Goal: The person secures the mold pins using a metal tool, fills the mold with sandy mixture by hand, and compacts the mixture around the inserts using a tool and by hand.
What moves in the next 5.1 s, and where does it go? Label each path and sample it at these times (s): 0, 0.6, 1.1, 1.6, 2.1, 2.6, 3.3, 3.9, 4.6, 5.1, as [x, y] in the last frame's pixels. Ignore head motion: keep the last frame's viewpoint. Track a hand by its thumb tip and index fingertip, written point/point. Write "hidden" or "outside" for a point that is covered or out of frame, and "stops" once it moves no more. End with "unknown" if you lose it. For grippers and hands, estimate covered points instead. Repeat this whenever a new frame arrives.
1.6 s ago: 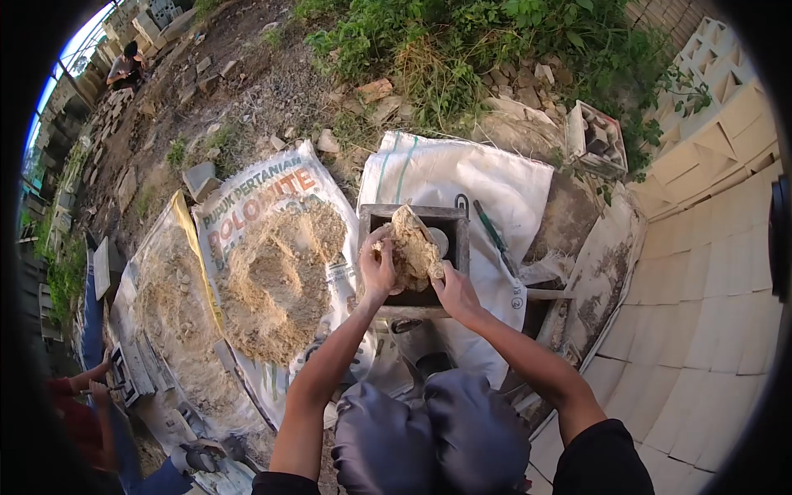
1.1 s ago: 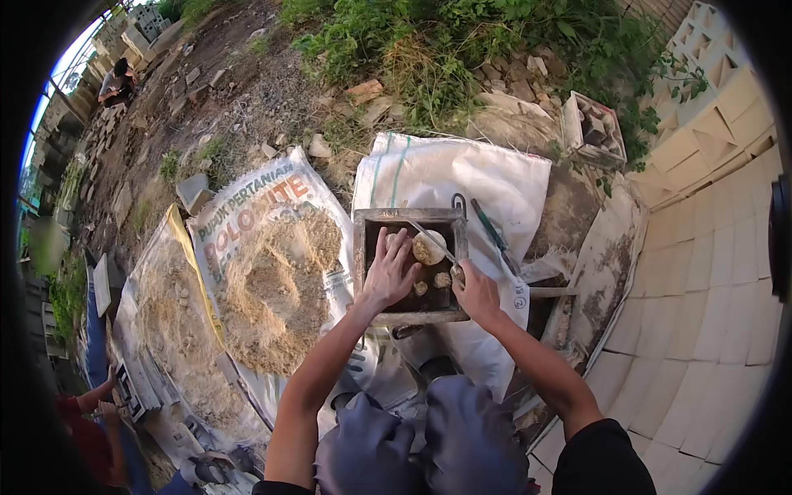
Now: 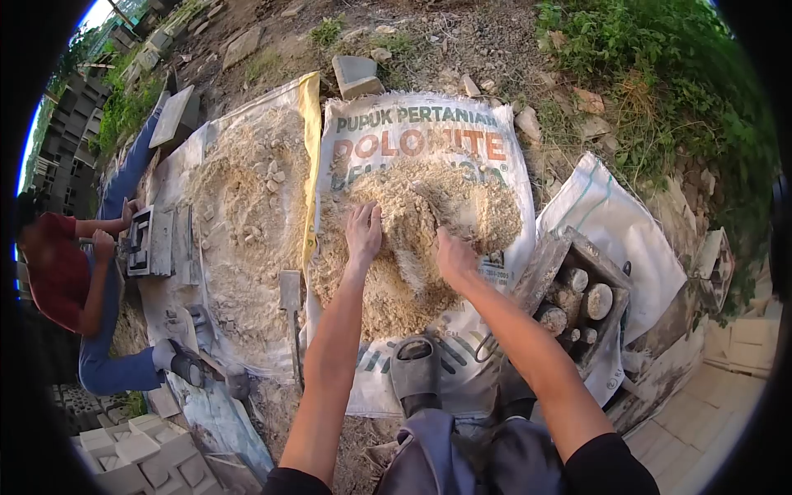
metal trowel: [429, 219] [473, 213] [442, 280] [444, 291] [561, 328] [603, 298] [459, 221] [419, 293] [583, 323] [613, 308]
left hand: [377, 209]/[373, 202] [377, 286]/[347, 272] [384, 268]/[370, 256] [384, 268]/[388, 253] [546, 284]/[545, 269] [599, 301]/[597, 281] [389, 265]/[367, 247] [376, 250]/[373, 239] [592, 291]/[589, 274] [607, 303]/[612, 279]
right hand: [435, 247]/[445, 239] [478, 253]/[482, 246] [438, 297]/[448, 286] [448, 305]/[457, 291] [563, 342]/[577, 327] [603, 354]/[618, 341] [462, 262]/[476, 252] [420, 298]/[429, 288] [580, 354]/[592, 343] [611, 350]/[622, 342]

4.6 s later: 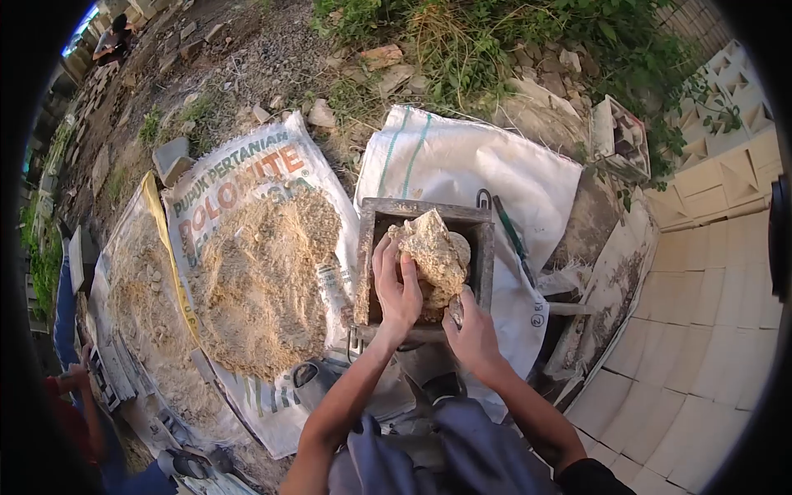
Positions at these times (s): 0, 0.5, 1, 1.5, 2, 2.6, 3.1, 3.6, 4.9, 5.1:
metal trowel: [445, 282] [490, 247] [501, 277] stops
green-handled metal tamping tool: [511, 235] [511, 235] [511, 235] [529, 218] [704, 194] [652, 304] [502, 303] [486, 279] [476, 295] [518, 291]
left hand: [402, 256]/[397, 237] [445, 254]/[445, 224] [463, 279]/[474, 252] [439, 327]/[460, 300] [439, 340]/[435, 305] [425, 347]/[430, 324] [422, 331]/[430, 315] [424, 303]/[424, 276] [415, 329]/[399, 333] [421, 327]/[413, 326]
right hand: [444, 321]/[458, 301] [498, 294]/[509, 280] [528, 244]/[533, 236] [522, 235]/[532, 225] [690, 179]/[682, 207] [663, 257]/[642, 292] [513, 237]/[502, 266] [481, 245]/[474, 274] [482, 249]/[471, 284] [535, 216]/[516, 264]

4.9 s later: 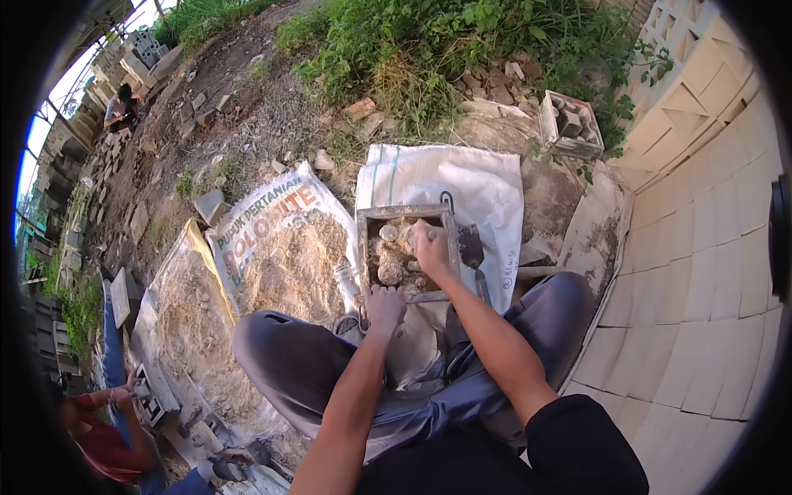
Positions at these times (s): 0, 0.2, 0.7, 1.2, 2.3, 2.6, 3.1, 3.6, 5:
green-handled metal tamping tool: [427, 249] [444, 235] [446, 230] [449, 238] [432, 272] [406, 280] [405, 278] [391, 279] [408, 273]
left hand: [402, 292]/[393, 299] [406, 289]/[401, 290] [374, 264]/[373, 255] [268, 222]/[250, 222] [374, 259]/[352, 243] [373, 262]/[354, 252] [360, 265]/[353, 257] [356, 253]/[363, 260] [357, 251]/[358, 252]
right hand: [423, 218]/[423, 243] [441, 187]/[437, 217] [443, 190]/[437, 218] [443, 197]/[441, 225] [426, 252]/[427, 276] [399, 264]/[403, 283] [398, 259]/[404, 279] [380, 265]/[386, 282] [398, 262]/[404, 279]

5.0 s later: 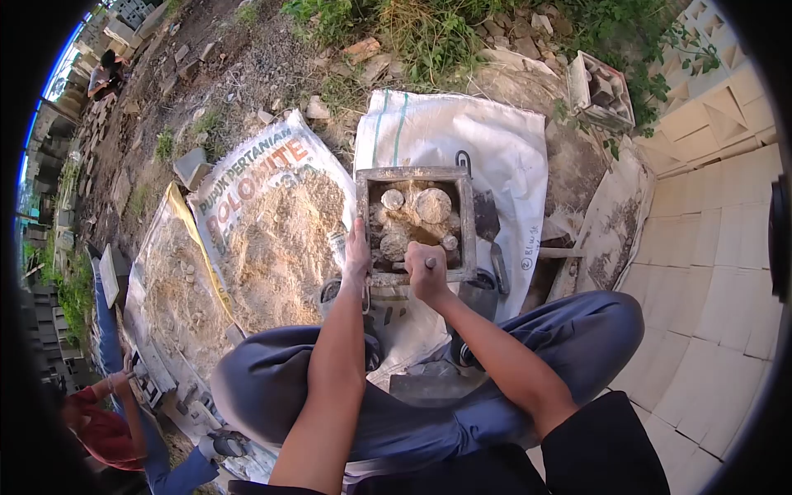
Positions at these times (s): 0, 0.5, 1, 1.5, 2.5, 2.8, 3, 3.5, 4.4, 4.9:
green-handled metal tamping tool: [421, 264] [431, 271] [473, 256] [428, 247] [412, 251] [425, 253] [442, 238] [464, 253] [398, 254] [428, 254]
right hand: [409, 248]/[415, 267] [413, 249]/[420, 266] [466, 231]/[464, 257] [422, 231]/[425, 252] [399, 230]/[407, 257] [420, 229]/[421, 255] [435, 220]/[437, 245] [464, 236]/[464, 258] [390, 234]/[394, 257] [428, 231]/[431, 259]

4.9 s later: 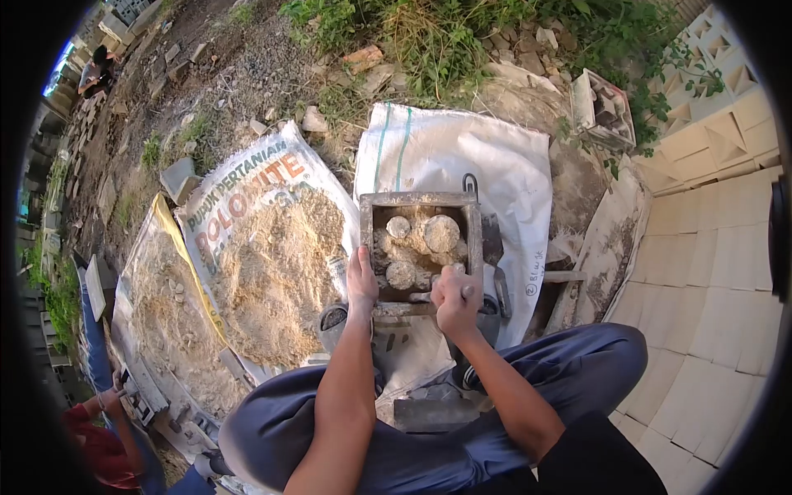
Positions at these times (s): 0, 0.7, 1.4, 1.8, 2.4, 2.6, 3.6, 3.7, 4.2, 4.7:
green-handled metal tamping tool: [445, 295] [481, 283] [421, 296] [433, 298] [460, 295] [446, 293] [471, 272] [494, 278] [619, 302] [615, 307]
left hand: [359, 249]/[363, 251] [361, 246]/[366, 252] [361, 246]/[365, 249] [361, 248]/[365, 250] [362, 248]/[366, 253] [362, 243]/[367, 248] [361, 249]/[363, 246] [362, 248]/[365, 246] [408, 250]/[390, 227] [413, 255]/[393, 240]
right hand: [445, 270]/[448, 299] [481, 257]/[482, 284] [414, 282]/[421, 301] [420, 275]/[421, 294] [457, 276]/[456, 301] [441, 271]/[442, 293] [460, 235]/[480, 273] [484, 239]/[502, 275] [668, 226]/[648, 280] [646, 241]/[624, 295]

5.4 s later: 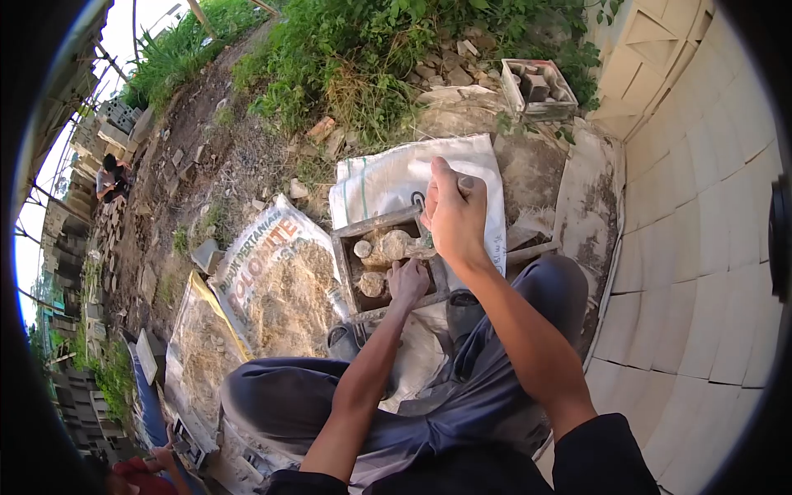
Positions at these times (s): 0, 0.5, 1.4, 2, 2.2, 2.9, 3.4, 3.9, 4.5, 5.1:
green-handled metal tamping tool: [436, 225] [440, 228] [440, 223] [406, 224] [408, 207] [408, 214] [420, 244] [420, 254] [411, 234] [405, 213]
left hand: [421, 264]/[417, 263] [415, 285]/[427, 263] [394, 244]/[380, 228] [382, 260]/[371, 243] stops
right hand: [438, 160]/[437, 208] [442, 161]/[444, 208] [464, 170]/[455, 205] [400, 198]/[404, 223] [403, 183]/[409, 207] [399, 192]/[403, 216] [414, 228]/[414, 253] [416, 232]/[416, 256] [417, 209]/[416, 231] [415, 193]/[414, 211]

